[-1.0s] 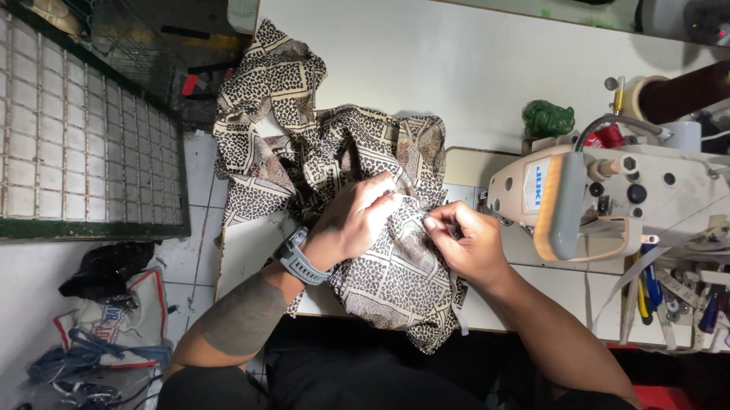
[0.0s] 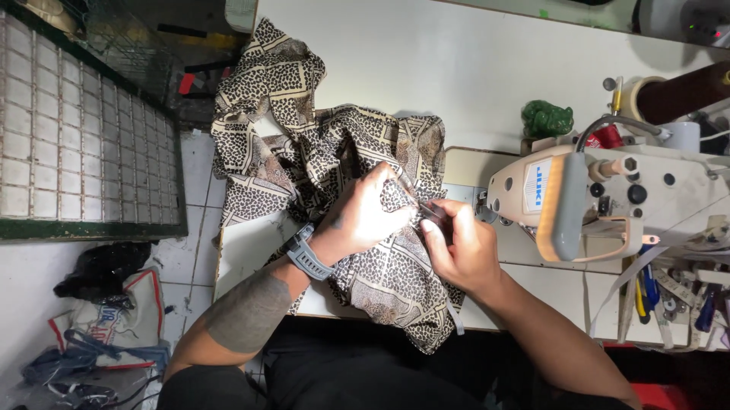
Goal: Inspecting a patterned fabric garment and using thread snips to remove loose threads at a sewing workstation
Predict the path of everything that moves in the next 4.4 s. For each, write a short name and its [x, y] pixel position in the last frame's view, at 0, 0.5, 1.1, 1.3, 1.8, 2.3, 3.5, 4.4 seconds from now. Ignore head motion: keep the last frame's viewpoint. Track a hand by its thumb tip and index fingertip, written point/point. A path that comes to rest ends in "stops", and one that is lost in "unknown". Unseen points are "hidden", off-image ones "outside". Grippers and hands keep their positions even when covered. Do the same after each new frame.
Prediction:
small dark thread snips: [436, 216] [431, 217] [421, 213] [420, 211] [424, 213] [423, 215] [429, 218] [455, 230]
left hand: [407, 208]/[397, 187] [407, 207]/[401, 181] [406, 214]/[405, 191] [408, 213]/[406, 190] [405, 215]/[406, 194] [409, 218]/[410, 197] [408, 228]/[419, 198] [384, 209]/[391, 212]
right hand: [428, 222]/[436, 209] [427, 221]/[427, 207] [424, 221]/[421, 206] [422, 221]/[420, 207] [423, 223]/[425, 208] [424, 221]/[424, 207] [424, 221]/[424, 207] [433, 231]/[433, 226]

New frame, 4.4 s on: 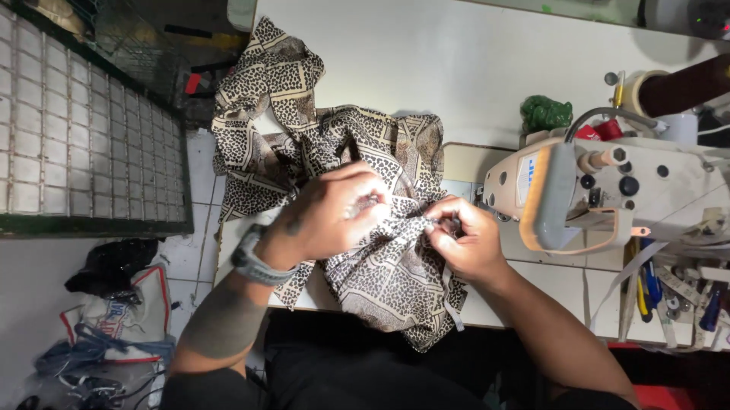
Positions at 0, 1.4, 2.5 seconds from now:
left hand: [377, 204]/[385, 207] [394, 197]/[410, 194] [412, 216]/[421, 216]
right hand: [429, 227]/[428, 222] [430, 218]/[429, 214] [441, 214]/[437, 212]

